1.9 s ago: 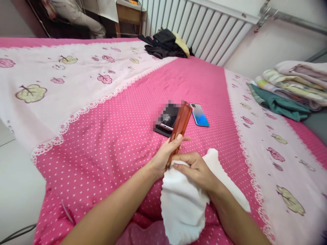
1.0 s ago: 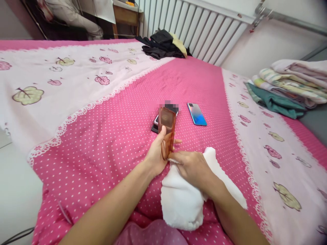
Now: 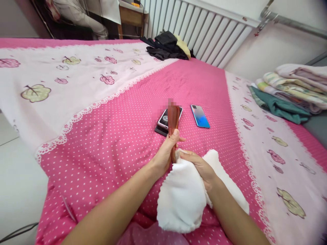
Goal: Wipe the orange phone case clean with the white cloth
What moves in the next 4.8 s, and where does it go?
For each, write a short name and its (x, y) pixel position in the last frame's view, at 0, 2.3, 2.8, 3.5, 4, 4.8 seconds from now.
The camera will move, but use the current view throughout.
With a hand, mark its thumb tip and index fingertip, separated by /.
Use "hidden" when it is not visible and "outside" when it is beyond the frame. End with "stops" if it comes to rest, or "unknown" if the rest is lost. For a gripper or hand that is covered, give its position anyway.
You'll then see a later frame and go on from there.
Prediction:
translucent orange phone case: (173, 131) hidden (178, 133) (179, 132) (178, 138) (177, 132)
white cloth: (184, 194) (181, 192) (188, 184) (189, 188) (188, 191) (189, 188)
right hand: (178, 153)/(177, 158) (181, 154)/(184, 156) (203, 144)/(196, 146) (209, 145)/(201, 151) (209, 145)/(200, 154) (197, 146)/(195, 144)

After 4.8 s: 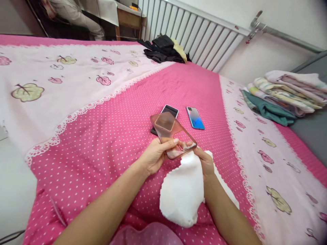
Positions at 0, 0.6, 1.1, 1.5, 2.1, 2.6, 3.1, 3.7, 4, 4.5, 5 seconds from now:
translucent orange phone case: (172, 133) (174, 132) (164, 125) (168, 122) (157, 120) (163, 123) (165, 126) (174, 129) (170, 128) (161, 126) (167, 123)
white cloth: (184, 189) (181, 190) (182, 177) (181, 179) (177, 183) (181, 181) (180, 182) (180, 187) (181, 189) (181, 182) (177, 187)
left hand: (181, 140)/(182, 146) (181, 140)/(181, 146) (179, 137)/(176, 148) (182, 145)/(181, 147) (178, 136)/(178, 143) (182, 140)/(180, 139) (177, 134)/(177, 133) (187, 147)/(179, 156) (180, 139)/(177, 150) (168, 126)/(172, 129) (176, 133)/(176, 132)
right hand: (192, 148)/(190, 145) (188, 150)/(189, 152) (196, 142)/(194, 136) (195, 147)/(190, 139) (184, 152)/(178, 144) (191, 147)/(186, 140) (191, 150)/(188, 142) (186, 152)/(179, 148) (187, 157)/(179, 153) (184, 148)/(184, 147) (177, 152)/(176, 148)

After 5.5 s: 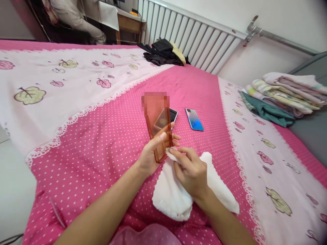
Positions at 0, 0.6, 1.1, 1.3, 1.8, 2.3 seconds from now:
translucent orange phone case: (158, 127) (167, 132) (164, 131) stops
left hand: (165, 132)/(175, 125) (174, 137)/(183, 136) (163, 129)/(177, 136) (162, 128)/(177, 137) (162, 128)/(178, 136) (160, 128)/(180, 138)
right hand: (181, 157)/(172, 149) (181, 154)/(174, 146) (171, 163)/(168, 150) (170, 164)/(168, 153) (173, 162)/(167, 160) (173, 164)/(168, 162)

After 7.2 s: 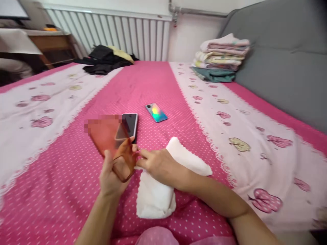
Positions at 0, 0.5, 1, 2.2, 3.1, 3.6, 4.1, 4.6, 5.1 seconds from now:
translucent orange phone case: (112, 145) (100, 150) (107, 151) hidden (105, 162) (115, 167) (124, 171) (128, 181) (134, 190)
white cloth: (157, 190) (160, 185) (153, 194) (156, 202) (154, 191) (165, 179) (164, 189) stops
left hand: (109, 148)/(134, 140) (103, 166)/(126, 138) (124, 175)/(130, 139) unknown
right hand: (144, 165)/(138, 164) (147, 156)/(144, 157) (134, 163)/(140, 161) (140, 165)/(146, 166) (142, 150)/(151, 155) (155, 141)/(158, 140) (146, 151)/(149, 151) (149, 150)/(154, 153) (147, 152)/(149, 152)

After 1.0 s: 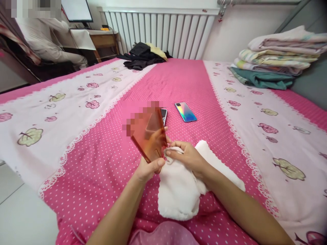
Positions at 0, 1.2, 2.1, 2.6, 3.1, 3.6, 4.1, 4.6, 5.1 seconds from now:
translucent orange phone case: (149, 135) hidden (143, 144) (149, 151) (154, 156) (159, 167) (164, 176) (168, 167) (166, 188)
white cloth: (180, 186) (180, 194) (181, 183) (193, 176) (191, 184) (189, 186) (188, 185) (195, 178) (192, 186)
right hand: (165, 152)/(168, 152) (167, 155)/(173, 158) (173, 141)/(180, 149) (189, 136)/(190, 136) (176, 144)/(178, 145) (178, 144)/(182, 148) (176, 145)/(178, 146) (183, 138)/(180, 141) (175, 149)/(172, 150)

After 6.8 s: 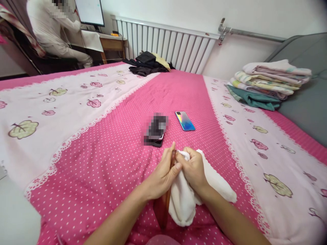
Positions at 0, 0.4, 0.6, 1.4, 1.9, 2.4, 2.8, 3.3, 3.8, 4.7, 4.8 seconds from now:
translucent orange phone case: (165, 191) (155, 179) (152, 180) (151, 183) (164, 194) (162, 194) (164, 193) (167, 192) (166, 183) (164, 160) (168, 164)
white cloth: (183, 193) (184, 188) (186, 189) (205, 152) (195, 172) (191, 171) (190, 172) (191, 171) (190, 173) (191, 169) (192, 169)
left hand: (180, 164)/(176, 144) (160, 142)/(166, 139) (155, 141)/(166, 137) (156, 143)/(166, 138) (177, 157)/(179, 156) (174, 155)/(172, 157) (178, 158)/(174, 160) (178, 158)/(175, 160) (171, 153)/(170, 148) (139, 141)/(165, 135) (149, 141)/(172, 140)
right hand: (175, 153)/(186, 162) (183, 145)/(183, 153) (194, 146)/(188, 155) (222, 132)/(227, 130) (183, 146)/(181, 144) (176, 152)/(173, 149) (180, 153)/(175, 153) (180, 153)/(176, 153) (180, 148)/(181, 151) (188, 139)/(190, 143) (189, 138)/(191, 141)

